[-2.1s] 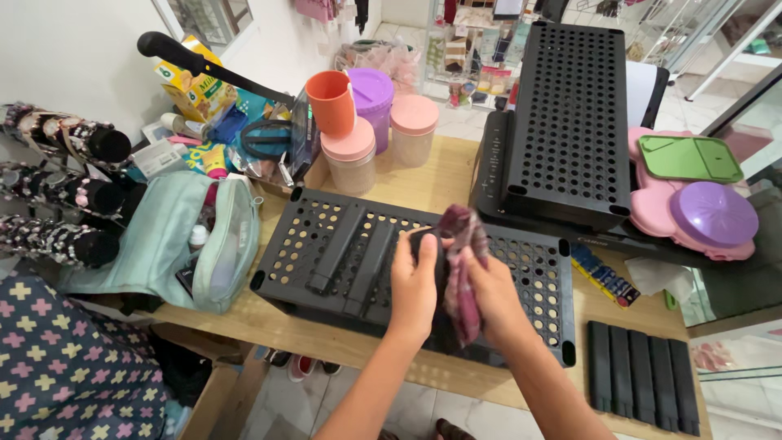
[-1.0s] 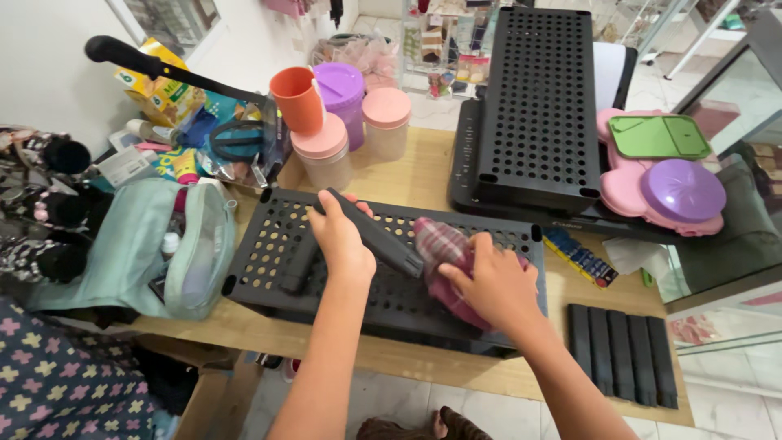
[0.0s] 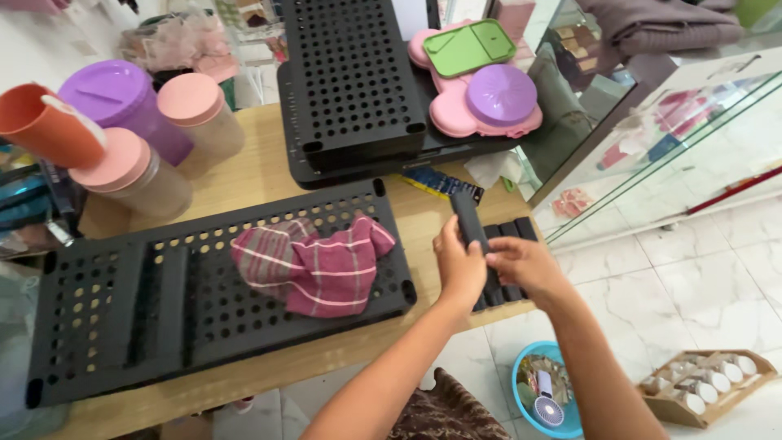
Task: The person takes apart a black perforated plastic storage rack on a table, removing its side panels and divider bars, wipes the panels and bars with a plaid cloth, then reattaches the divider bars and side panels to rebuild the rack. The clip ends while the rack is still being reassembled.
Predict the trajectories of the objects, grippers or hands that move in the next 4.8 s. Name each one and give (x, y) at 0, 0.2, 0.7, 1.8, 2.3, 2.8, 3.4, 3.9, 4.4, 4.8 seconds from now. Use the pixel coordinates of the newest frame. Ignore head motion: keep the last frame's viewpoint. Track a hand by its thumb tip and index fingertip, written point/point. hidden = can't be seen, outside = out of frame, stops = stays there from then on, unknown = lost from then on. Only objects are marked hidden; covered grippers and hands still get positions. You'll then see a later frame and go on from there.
maroon plaid cloth: (314, 265) (314, 265) (314, 265) (314, 265) (314, 265) (314, 265) (295, 249) (303, 235) (225, 249) (269, 243)
black plastic divider bar: (473, 241) (460, 256) (442, 275) (457, 272) stops
black plastic divider bar: (175, 306) (175, 306) (175, 306) (175, 306) (175, 306) (175, 306) (163, 276) (181, 265) (219, 279) (238, 265)
left hand: (474, 242)/(453, 215) (466, 266)/(444, 241) (449, 282)/(428, 258) (461, 281)/(442, 255) (486, 236)/(463, 216) (318, 170)/(316, 159) (180, 305)/(155, 293) (184, 298)/(157, 275) (187, 283)/(183, 253) (194, 285)/(197, 258)
right hand: (489, 257)/(485, 249) (474, 275)/(473, 268) (530, 263)/(538, 251) (550, 273)/(551, 247) (530, 245)/(541, 219) (392, 188)/(395, 161) (284, 289)/(266, 233) (287, 219)/(280, 206) (186, 262)/(201, 228) (244, 207)/(227, 218)

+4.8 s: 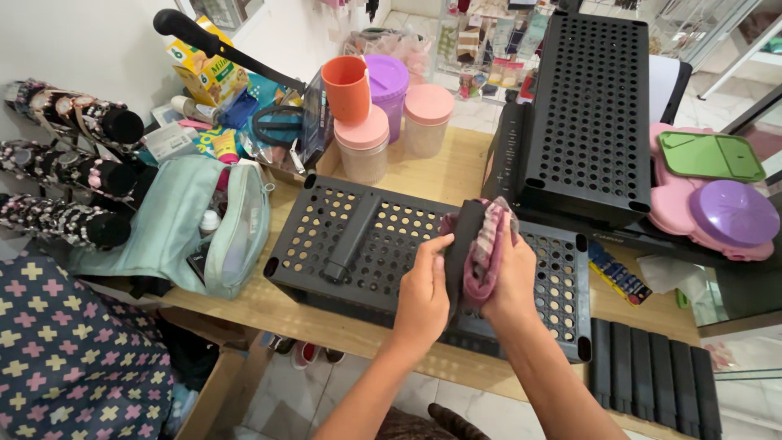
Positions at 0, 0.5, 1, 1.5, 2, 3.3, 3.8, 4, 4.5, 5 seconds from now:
maroon plaid cloth: (486, 251) (484, 249) (455, 272) (462, 299) (470, 286) (461, 293) stops
black plastic divider bar: (462, 257) (469, 258) (437, 228) (426, 222) (412, 209) (573, 350) (586, 355) (588, 363) stops
left hand: (444, 256)/(451, 237) (477, 270)/(466, 251) (418, 232)/(427, 230) (413, 218)/(441, 224) (395, 188)/(413, 196) (568, 349)/(554, 339) (577, 355)/(562, 343) (599, 352)/(585, 336) (668, 323)/(659, 330) (371, 219)/(353, 219)
right hand: (503, 215)/(476, 216) (505, 215)/(476, 213) (450, 254)/(436, 257) (447, 282)/(445, 262) (467, 266)/(491, 248) (671, 367)/(667, 366) (665, 360)/(660, 358) (662, 354)/(659, 351) (684, 286)/(668, 275) (500, 269)/(498, 238)

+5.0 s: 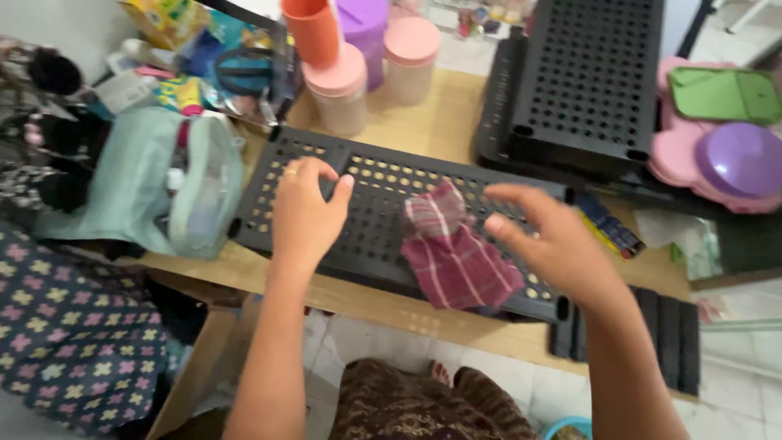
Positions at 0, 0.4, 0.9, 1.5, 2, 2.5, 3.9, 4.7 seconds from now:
maroon plaid cloth: (455, 251) (444, 245) (406, 209) (426, 195) (433, 250) (426, 257) (410, 251) (418, 202)
black plastic divider bar: (331, 177) (338, 167) (385, 202) (402, 224) (415, 197) (387, 193) (330, 185) (364, 193)
left hand: (351, 176)/(333, 176) (352, 205)/(327, 167) (385, 205)/(387, 185) (382, 203)/(399, 181) (391, 206)/(404, 177) (389, 163)/(415, 175) (286, 137)/(311, 151) (307, 137)/(330, 145)
right hand: (490, 230)/(491, 196) (436, 264)/(430, 216) (415, 186)/(420, 163) (442, 149)/(412, 157) (415, 213)/(405, 209) (396, 228)/(388, 235) (368, 226)/(367, 229) (403, 191)/(414, 169)

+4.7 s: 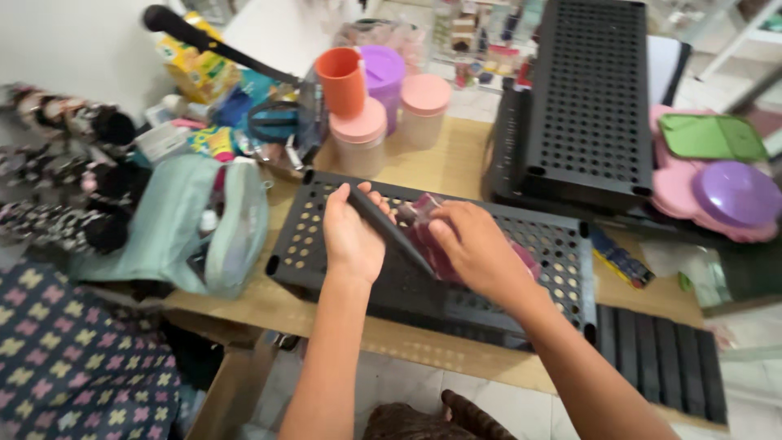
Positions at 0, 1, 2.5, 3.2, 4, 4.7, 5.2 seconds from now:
maroon plaid cloth: (440, 238) (461, 244) stops
black plastic divider bar: (391, 232) (610, 321) (572, 320) (568, 346) stops
left hand: (342, 184)/(363, 190) (633, 370)/(611, 333) (605, 374)/(607, 335) (625, 386)/(632, 348) (629, 389)/(634, 351) (737, 327)/(745, 311) (419, 185)/(417, 175)
right hand: (434, 229)/(441, 209) (606, 349)/(604, 341) (663, 355)/(682, 337) (646, 372)/(675, 344) (650, 375)/(681, 347) (666, 325)/(706, 296) (580, 232)/(597, 198)

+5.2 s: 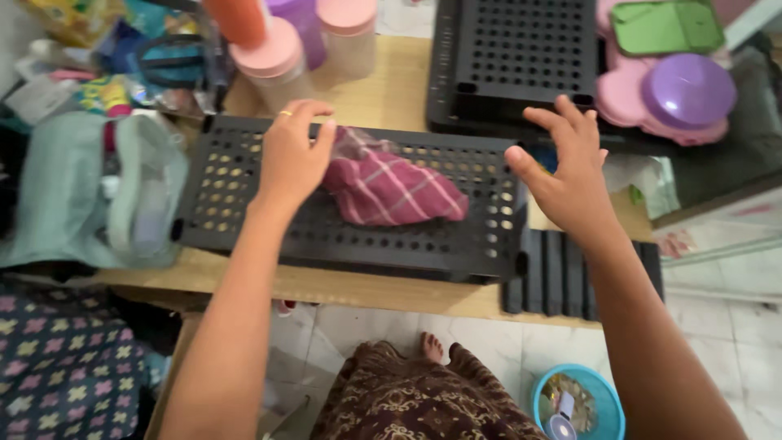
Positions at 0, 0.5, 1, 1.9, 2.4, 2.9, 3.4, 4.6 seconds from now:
maroon plaid cloth: (389, 183) (353, 178) (491, 145) (404, 184) (324, 142) (233, 188) (484, 185) (512, 163)
black perforated rack tray: (352, 198) (352, 198) (352, 190) (365, 193) (371, 193) (379, 196) (368, 192) (369, 199)
left hand: (328, 121)/(325, 109) (276, 139)/(266, 112) (214, 142)/(204, 114) (194, 134)/(216, 153) (161, 138)/(226, 160) (173, 135)/(222, 161) (197, 137)/(211, 148) (234, 150)/(204, 132)
right hand: (510, 158)/(531, 116) (338, 225)/(346, 171) (459, 159)/(490, 113) (383, 211)/(392, 177) (290, 153)/(300, 119) (213, 226)/(207, 188) (449, 192)/(471, 159) (508, 160)/(528, 132)

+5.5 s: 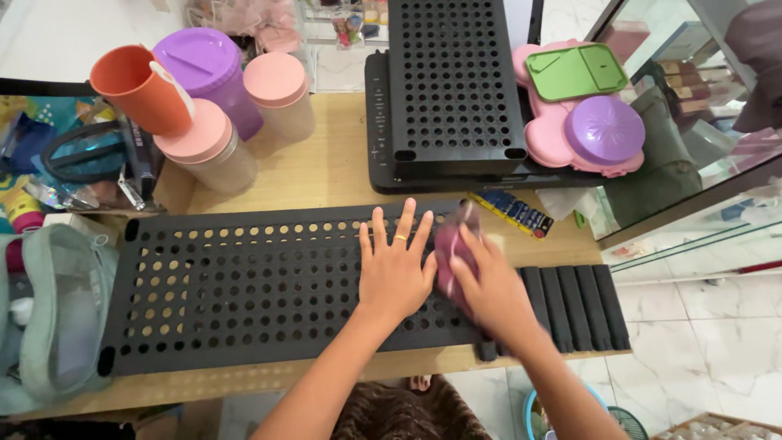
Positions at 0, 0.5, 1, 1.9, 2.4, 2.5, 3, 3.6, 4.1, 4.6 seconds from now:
maroon plaid cloth: (457, 251) (440, 199) (434, 205) (230, 308) (457, 242) (484, 268) (509, 276) (511, 282) stops
left hand: (435, 254)/(428, 212) (437, 270)/(427, 222) (169, 298)/(151, 261) (138, 305)/(126, 270) (179, 291)/(150, 264) (234, 283)/(202, 255) (476, 372)/(487, 360) (465, 347)/(452, 312) (469, 345)/(461, 312) (468, 344)/(462, 316)
right hand: (459, 264)/(466, 230) (443, 210)/(450, 183) (434, 209)/(442, 181) (231, 343)/(221, 297) (457, 248)/(468, 219) (481, 242)/(489, 220) (504, 255)/(525, 249) (490, 287)/(475, 303) (478, 308)/(463, 312) (479, 308)/(463, 305)

